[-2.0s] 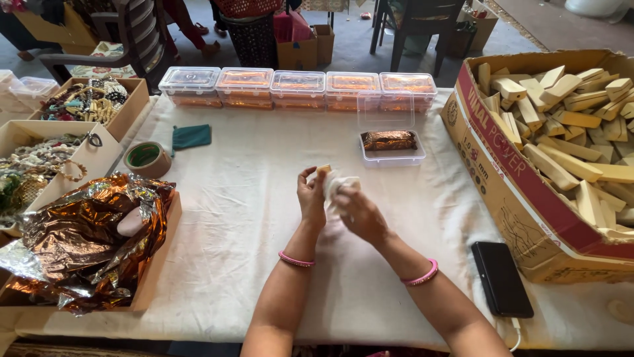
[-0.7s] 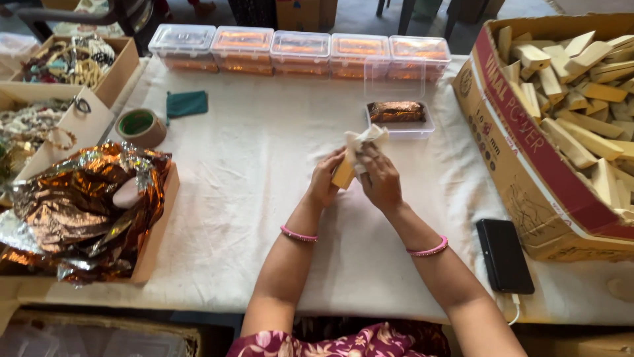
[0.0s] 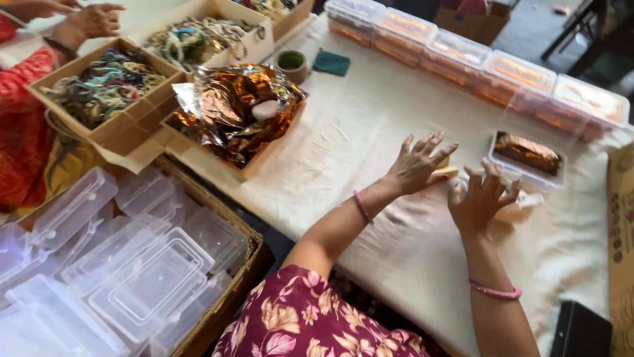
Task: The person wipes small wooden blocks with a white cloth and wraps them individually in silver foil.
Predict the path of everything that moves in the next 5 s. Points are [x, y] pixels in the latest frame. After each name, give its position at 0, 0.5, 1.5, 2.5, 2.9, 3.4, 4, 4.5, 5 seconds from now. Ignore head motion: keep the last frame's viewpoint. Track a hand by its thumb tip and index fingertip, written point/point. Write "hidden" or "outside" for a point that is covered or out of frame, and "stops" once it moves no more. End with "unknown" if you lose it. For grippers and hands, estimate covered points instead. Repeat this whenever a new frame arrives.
pair of small wooden blocks: [442, 169] [431, 169] [431, 169] [449, 169] [454, 172] [433, 184] [427, 191] [431, 185] [433, 188]
silver and copper foil wrapper: hidden [192, 99] [352, 73] [421, 133] [425, 176] [433, 168] [436, 167] stops
left hand: [449, 175]/[454, 145] [228, 76]/[221, 62] [382, 96]/[380, 96] [414, 164]/[427, 161] [430, 206]/[410, 199] [402, 208]/[431, 151] [411, 199]/[425, 177] [423, 194]/[432, 175] [426, 194]/[431, 183]
right hand: [457, 186]/[467, 170] [446, 188]/[456, 171] [449, 190]/[458, 175] [458, 191]/[468, 177] [464, 188]/[475, 175] [443, 201]/[452, 183] [439, 208]/[448, 184] [424, 218]/[439, 196] [449, 200]/[456, 193]

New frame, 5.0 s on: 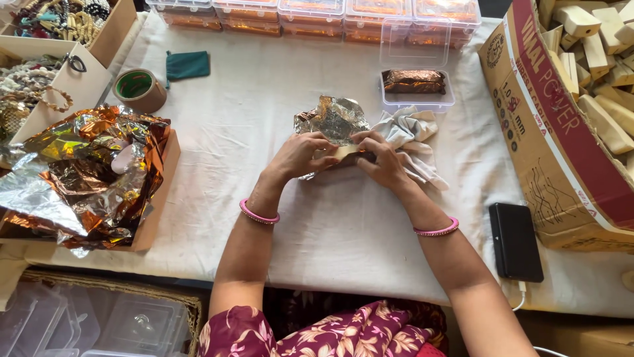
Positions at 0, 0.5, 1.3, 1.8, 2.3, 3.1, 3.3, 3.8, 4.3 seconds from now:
left hand: [336, 163]/[335, 150] [323, 158]/[325, 150] [324, 148]/[320, 146] [325, 148]/[319, 145] [325, 150]/[320, 146] [313, 142]/[316, 134] [316, 136]/[314, 127] [328, 174]/[330, 149] [328, 165]/[330, 151]
right hand: [358, 160]/[360, 151] [355, 156]/[361, 152] [355, 145]/[355, 142] [347, 154]/[355, 149] [348, 158]/[353, 150] [339, 166]/[335, 151] [340, 168]/[334, 152] [344, 162]/[348, 145] [343, 164]/[344, 150]

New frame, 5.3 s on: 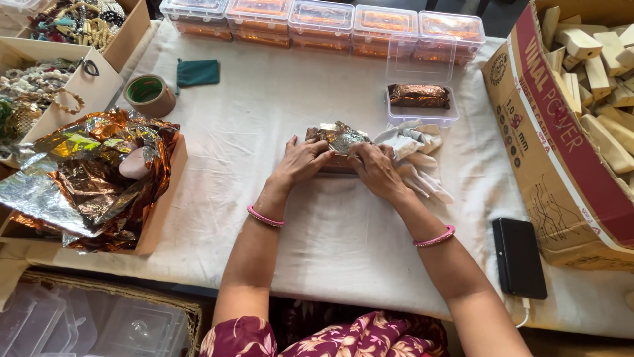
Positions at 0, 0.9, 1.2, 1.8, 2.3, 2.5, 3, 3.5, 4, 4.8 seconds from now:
silver and copper foil wrapper: [337, 148] [347, 155] [346, 152] [347, 149] [350, 151] [348, 152] [348, 153] [356, 154] [342, 161] [342, 154]
left hand: [332, 151]/[327, 152] [342, 174]/[334, 157] [340, 167]/[336, 160] [341, 161]/[338, 155] [342, 159]/[340, 153] [341, 152]/[333, 134] [344, 169]/[337, 160] [342, 172]/[339, 155] [345, 174]/[340, 158] [343, 158]/[333, 149]
right hand: [349, 161]/[351, 149] [348, 173]/[350, 153] [356, 156]/[363, 138] [356, 155]/[353, 151] [348, 176]/[352, 155] [349, 178]/[351, 158] [358, 162]/[363, 141] [349, 141]/[355, 131] [349, 155]/[352, 150] [356, 159]/[348, 147]

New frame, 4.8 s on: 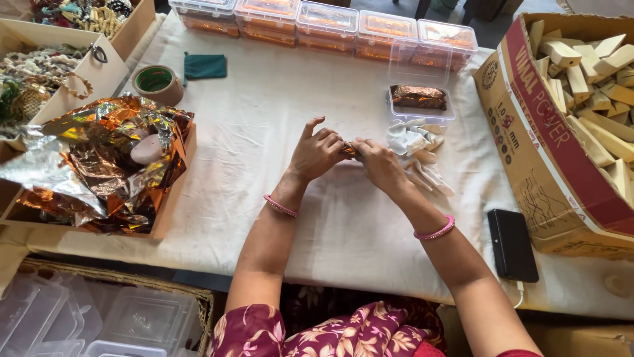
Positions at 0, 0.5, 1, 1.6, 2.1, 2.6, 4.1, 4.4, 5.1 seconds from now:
white cloth: [417, 149] [418, 136] [430, 134] [438, 125] [380, 128] [402, 134] [402, 134] [402, 134] [373, 150]
silver and copper foil wrapper: [349, 150] [358, 150] [352, 151] [356, 151] [360, 156] [353, 155] [416, 102] [419, 101] [425, 107]
left hand: [350, 153]/[341, 144] [344, 153]/[350, 131] [350, 156]/[355, 136] [343, 151]/[341, 143] [347, 154]/[344, 147] [352, 156]/[349, 146] [348, 149]/[352, 132] [348, 150]/[352, 134] [353, 166]/[364, 134]
right hand: [361, 155]/[354, 143] [378, 153]/[379, 143] [360, 159]/[352, 141] [385, 138]/[397, 123] [390, 153]/[381, 134] [357, 162]/[358, 146] [427, 105]/[426, 101] [428, 111]/[443, 106] [379, 154]/[372, 151]

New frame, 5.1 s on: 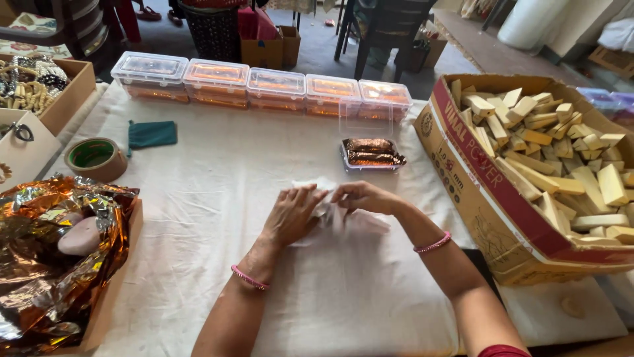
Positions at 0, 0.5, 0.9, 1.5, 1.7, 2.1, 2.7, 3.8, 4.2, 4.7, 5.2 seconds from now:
white cloth: [335, 206] [341, 223] [343, 223] [344, 224] [344, 224] [344, 222] [348, 222] [349, 214] stops
clear plastic box with hinged lid: [371, 155] [371, 155] [370, 153] [374, 151] [373, 151] [371, 152] [374, 139] [400, 76] [410, 72] stops
stack of filled clear plastic boxes: [383, 100] [383, 100] [383, 100] [383, 100] [383, 100] [383, 100] [383, 100] [383, 100] [391, 108] [393, 108] [398, 105]
left hand: [318, 220]/[325, 189] [325, 229]/[325, 202] [326, 231]/[325, 202] [328, 230]/[325, 202] [328, 230]/[326, 201] [328, 229]/[326, 202] [326, 228]/[325, 201] [326, 232]/[321, 205] stops
right hand: [341, 205]/[334, 203] [411, 110]/[405, 119] [395, 148]/[405, 153] [402, 116]/[407, 117] [421, 104]/[409, 110] [388, 148]/[395, 147] [388, 154]/[380, 148] [401, 90]/[393, 89] [368, 125]/[361, 117] [366, 124]/[365, 111] [374, 130]/[372, 113]

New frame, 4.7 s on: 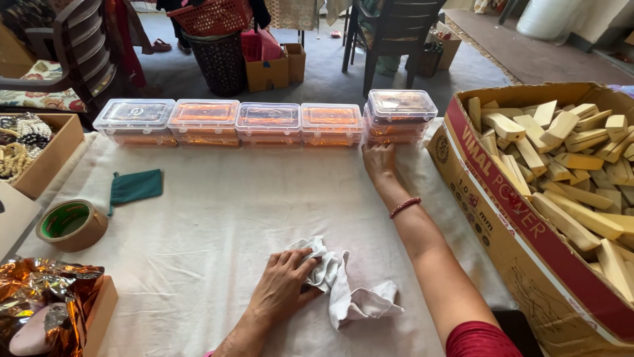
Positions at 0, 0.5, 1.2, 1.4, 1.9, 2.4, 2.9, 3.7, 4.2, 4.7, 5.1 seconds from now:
right hand: [369, 149]/[366, 134] [378, 155]/[374, 136] [417, 144]/[421, 135] [428, 143]/[431, 140] [418, 126]/[443, 125] [408, 137]/[439, 124] [384, 140]/[391, 143] [386, 138]/[386, 136] [363, 136]/[368, 139] [327, 139]/[327, 117] [341, 127]/[332, 117]

